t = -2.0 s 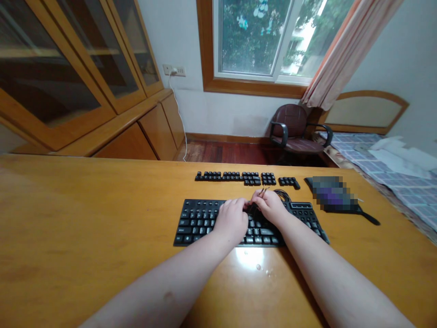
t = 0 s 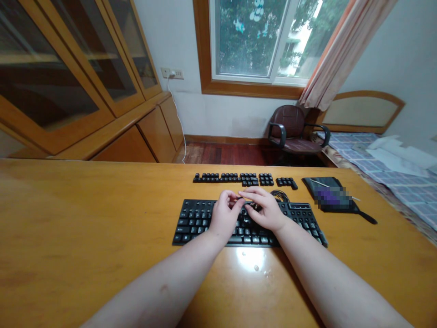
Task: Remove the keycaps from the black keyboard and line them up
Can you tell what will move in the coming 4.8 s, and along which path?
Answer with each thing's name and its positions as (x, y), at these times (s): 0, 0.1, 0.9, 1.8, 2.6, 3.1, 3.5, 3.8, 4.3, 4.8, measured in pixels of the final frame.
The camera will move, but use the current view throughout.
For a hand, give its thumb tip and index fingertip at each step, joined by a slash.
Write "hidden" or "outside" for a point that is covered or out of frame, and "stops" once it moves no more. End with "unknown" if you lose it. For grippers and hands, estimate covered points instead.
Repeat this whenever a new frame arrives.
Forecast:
wire keycap puller: (247, 199) (246, 200) (243, 186) (242, 185) (246, 185) (252, 200) (259, 197) (253, 197) (253, 204) (260, 199)
black keycap: (244, 205) (244, 206) hidden hidden (240, 184) stops
left hand: (242, 200)/(237, 199) (242, 199)/(239, 202) (234, 196)/(239, 196) (235, 196)/(241, 197) (234, 196)/(240, 198) (246, 207)/(248, 208) (254, 226)/(249, 215) (254, 222)/(249, 214) (252, 216)/(249, 214) (254, 216)/(251, 212)
right hand: (247, 205)/(239, 194) (245, 207)/(237, 197) (242, 187)/(243, 188) (242, 185)/(243, 188) (242, 186)/(241, 186) (247, 205)/(246, 201) (258, 192)/(255, 198) (248, 198)/(253, 207) (248, 204)/(247, 214) (257, 193)/(252, 204)

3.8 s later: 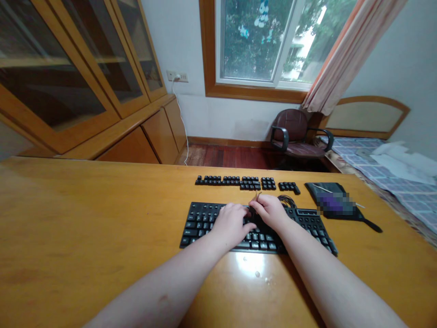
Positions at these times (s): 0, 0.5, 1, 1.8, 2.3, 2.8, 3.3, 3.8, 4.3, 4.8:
wire keycap puller: (255, 200) (255, 208) (262, 203) (261, 197) (263, 197) (263, 206) (264, 208) (267, 215) (270, 205) (269, 201)
black keycap: hidden hidden (253, 214) (248, 209) (245, 209) (243, 212) (244, 214) (245, 208) (240, 203) (231, 190)
left hand: (255, 226)/(251, 218) (254, 220)/(251, 218) (255, 220)/(253, 216) (251, 214)/(249, 206) (250, 213)/(251, 204) (251, 216)/(251, 208) (254, 215)/(257, 209) (249, 207)/(253, 211) (245, 207)/(247, 201) (232, 193)/(233, 190)
right hand: (250, 202)/(255, 211) (250, 207)/(248, 218) (260, 197)/(254, 208) (263, 183)/(258, 193) (265, 186)/(259, 194) (268, 204)/(255, 209) (270, 203)/(256, 210) (263, 220)/(250, 220) (266, 205)/(254, 208) (264, 202)/(254, 205)

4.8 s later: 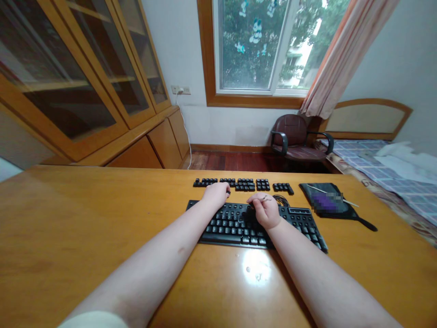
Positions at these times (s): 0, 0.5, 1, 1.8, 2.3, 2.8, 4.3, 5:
wire keycap puller: (259, 200) (259, 200) (259, 201) (259, 200) (259, 199) (259, 200) (245, 200) (242, 210)
left hand: (228, 195)/(229, 192) (233, 190)/(231, 188) (233, 191)/(232, 187) (233, 190)/(232, 188) (233, 191)/(231, 190) (232, 190)/(232, 189) (236, 220)/(237, 211) (237, 221)/(237, 217)
right hand: (254, 200)/(247, 204) (253, 200)/(246, 205) (253, 199)/(247, 205) (253, 199)/(247, 205) (253, 199)/(247, 205) (252, 199)/(246, 205) (239, 201)/(242, 207) (235, 213)/(233, 213)

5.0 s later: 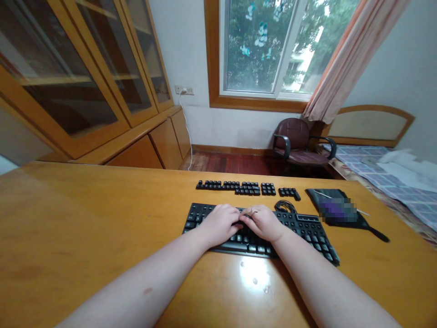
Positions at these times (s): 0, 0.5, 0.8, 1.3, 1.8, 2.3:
wire keycap puller: (249, 215) (256, 209) (257, 206) (255, 203) (256, 206) (256, 209)
black keycap: (244, 218) (244, 218) (245, 213) (238, 210) (238, 212) (239, 215)
left hand: (242, 227)/(242, 223) (245, 222)/(247, 219) (244, 223)/(246, 215) (240, 215)/(242, 208) (241, 218)/(242, 211) (242, 218)/(246, 214)
right hand: (241, 218)/(239, 219) (251, 206)/(248, 214) (251, 205)/(249, 213) (252, 200)/(248, 206) (250, 207)/(245, 208) (248, 213)/(242, 215)

